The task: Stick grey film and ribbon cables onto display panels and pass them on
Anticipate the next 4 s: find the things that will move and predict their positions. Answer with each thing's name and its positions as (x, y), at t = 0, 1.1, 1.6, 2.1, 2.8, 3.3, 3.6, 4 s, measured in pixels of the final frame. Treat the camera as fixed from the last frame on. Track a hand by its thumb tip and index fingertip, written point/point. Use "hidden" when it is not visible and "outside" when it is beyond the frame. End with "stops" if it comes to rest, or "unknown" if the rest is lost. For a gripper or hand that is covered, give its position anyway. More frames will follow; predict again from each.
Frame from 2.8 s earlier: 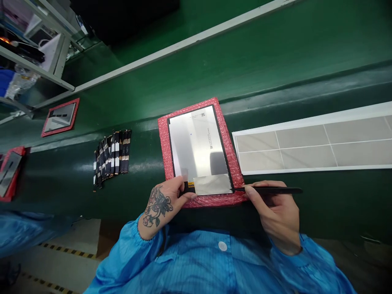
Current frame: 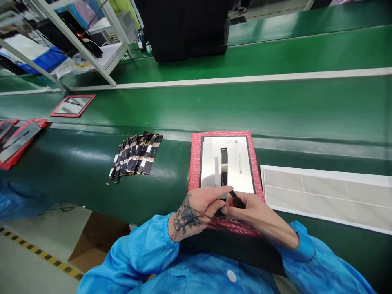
black tweezers: (236, 200) (231, 193) (249, 194) (234, 186) (230, 194) stops
black ribbon cable: (224, 171) (239, 188) (214, 171) (226, 177) stops
left hand: (224, 200)/(235, 189) (206, 206)/(210, 202) (211, 192)/(206, 205) (210, 204)/(215, 206) (206, 214)/(215, 208) (207, 212)/(214, 207) (207, 212)/(215, 208) (212, 216)/(217, 209)
right hand: (221, 211)/(231, 213) (216, 194)/(218, 202) (227, 183)/(224, 200) (215, 192)/(226, 198) (220, 194)/(223, 201) (218, 195)/(223, 202) stops

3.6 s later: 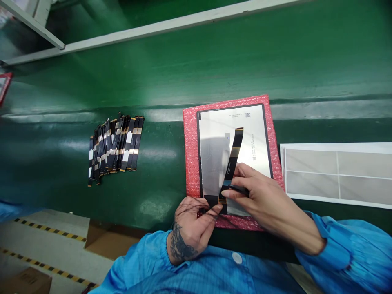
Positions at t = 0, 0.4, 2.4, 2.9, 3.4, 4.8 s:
black tweezers: (238, 189) (238, 189) hidden outside hidden outside
black ribbon cable: (232, 163) (232, 163) (93, 62) stops
grey film piece: (311, 162) (311, 162) (311, 162) (311, 162) (311, 162) (275, 212)
left hand: (212, 212)/(220, 205) (218, 215)/(223, 204) outside (300, 151)/(310, 133) (315, 192)/(349, 156) (312, 171)/(355, 156)

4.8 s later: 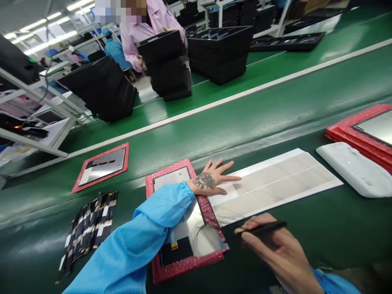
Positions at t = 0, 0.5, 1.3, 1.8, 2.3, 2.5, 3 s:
black tweezers: (262, 229) (234, 240) (228, 238) (234, 240) stops
grey film piece: (211, 238) (202, 239) (198, 239) stops
left hand: (226, 196)/(239, 180) (163, 242)/(167, 257) (173, 250)/(170, 262) (177, 247)/(174, 260) stops
right hand: (241, 234)/(242, 233) (218, 242)/(225, 234) (215, 238)/(223, 234) (220, 238)/(225, 237) stops

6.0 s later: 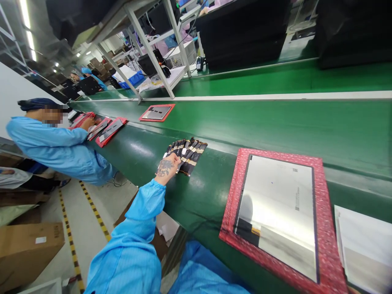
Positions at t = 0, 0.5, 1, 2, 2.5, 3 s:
display panel on red bubble wrap: (279, 211) (277, 206) (276, 202) stops
black ribbon cable: (179, 160) (215, 171) (273, 200) (272, 206) stops
left hand: (179, 161)/(178, 163) (206, 177)/(201, 184) (263, 219)/(261, 228) (247, 236)/(249, 236) (247, 236)/(251, 236) (250, 243)/(257, 234)

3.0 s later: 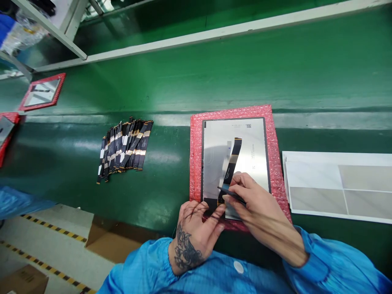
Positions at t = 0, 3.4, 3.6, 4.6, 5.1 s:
black tweezers: (233, 194) hidden outside outside outside
black ribbon cable: (230, 169) (162, 33) stops
left hand: (217, 221)/(223, 206) (104, 19)/(95, 3) (133, 17)/(129, 1) (379, 202)/outside (367, 196)/outside

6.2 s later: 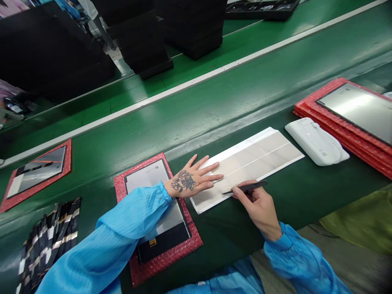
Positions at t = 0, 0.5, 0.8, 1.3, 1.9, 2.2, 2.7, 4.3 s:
black tweezers: (246, 188) (224, 251) (225, 236) (196, 267) (206, 235) (207, 225) stops
grey film piece: (213, 196) (188, 276) (188, 244) (169, 262) (170, 236) (175, 230) (177, 231) (180, 230)
left hand: (211, 183)/(223, 176) (213, 187)/(224, 174) (171, 206)/(171, 210) (142, 269)/(152, 273) (145, 253)/(143, 240) (152, 245)/(148, 235) (156, 245)/(154, 236) (156, 246)/(158, 231)
right hand: (234, 186)/(236, 188) (211, 258)/(210, 257) (209, 240)/(212, 235) (178, 272)/(188, 261) (191, 236)/(199, 231) (192, 227)/(201, 222) (195, 226)/(199, 225) (195, 226)/(200, 224)

